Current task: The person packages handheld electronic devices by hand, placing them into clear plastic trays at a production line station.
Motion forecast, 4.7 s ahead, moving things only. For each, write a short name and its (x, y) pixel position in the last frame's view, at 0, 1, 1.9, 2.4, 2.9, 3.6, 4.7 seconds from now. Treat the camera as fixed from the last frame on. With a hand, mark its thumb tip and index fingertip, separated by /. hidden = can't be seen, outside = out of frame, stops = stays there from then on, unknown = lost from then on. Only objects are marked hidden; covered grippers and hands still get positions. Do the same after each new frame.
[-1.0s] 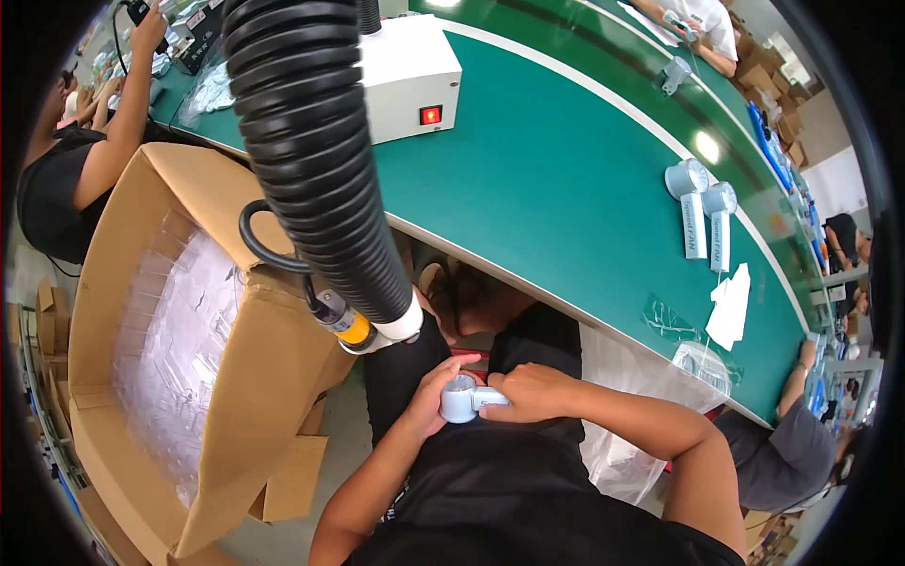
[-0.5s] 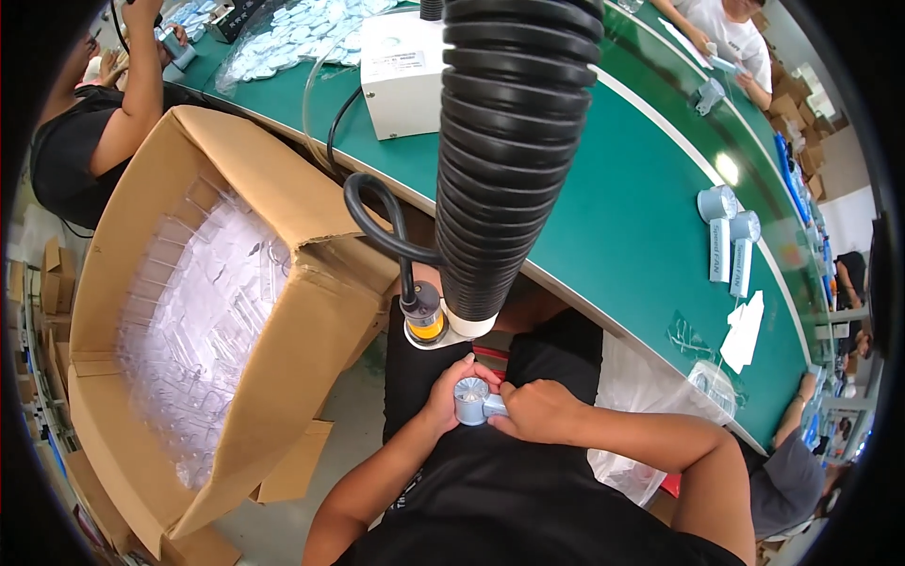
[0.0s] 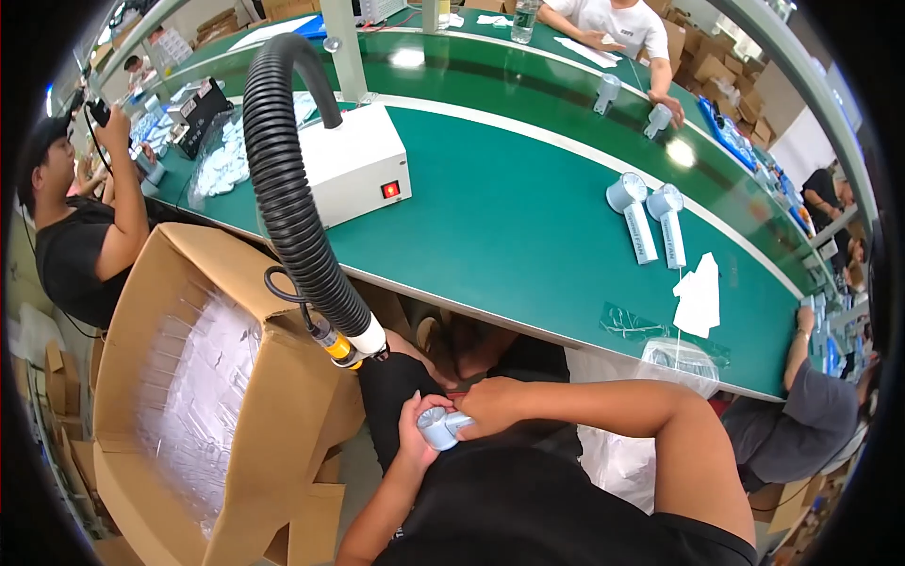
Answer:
light blue handheld fan: (444, 427) (478, 448) (449, 425) (589, 86) (538, 95) stops
light blue handheld fan: (607, 93) (607, 93) (607, 93) (607, 93) (640, 107) (710, 144) (367, 322)
left hand: (416, 394)/(444, 406) (420, 406)/(456, 426) (423, 386)/(450, 399) (402, 399)/(419, 395) (272, 498)/(312, 493) (212, 398)/(192, 385) (392, 413)/(368, 396)
right hand: (467, 433)/(477, 413) (527, 461)/(503, 433) (472, 428)/(481, 403) (580, 118)/(591, 119) (580, 100)/(583, 98) (736, 197)/(713, 177) (356, 359)/(354, 339)

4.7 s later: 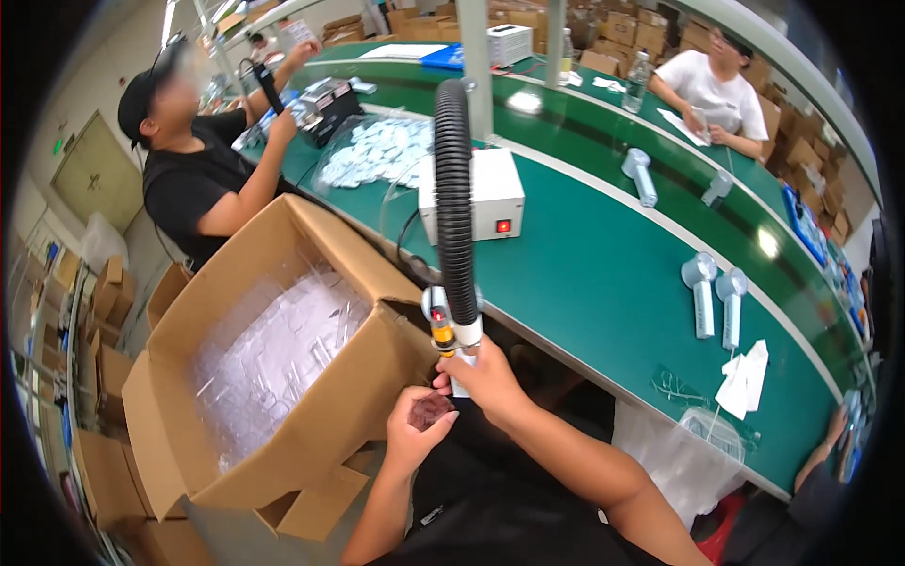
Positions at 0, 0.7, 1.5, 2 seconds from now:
light blue handheld fan: (455, 337) (590, 348) (530, 438) (500, 475)
left hand: (455, 416)/(439, 396) (532, 423)/(532, 385) (475, 400)/(505, 395) (495, 428)/(524, 450)
right hand: (442, 361)/(444, 345) (558, 364)/(572, 343) (568, 471)/(548, 432) (510, 474)/(522, 478)

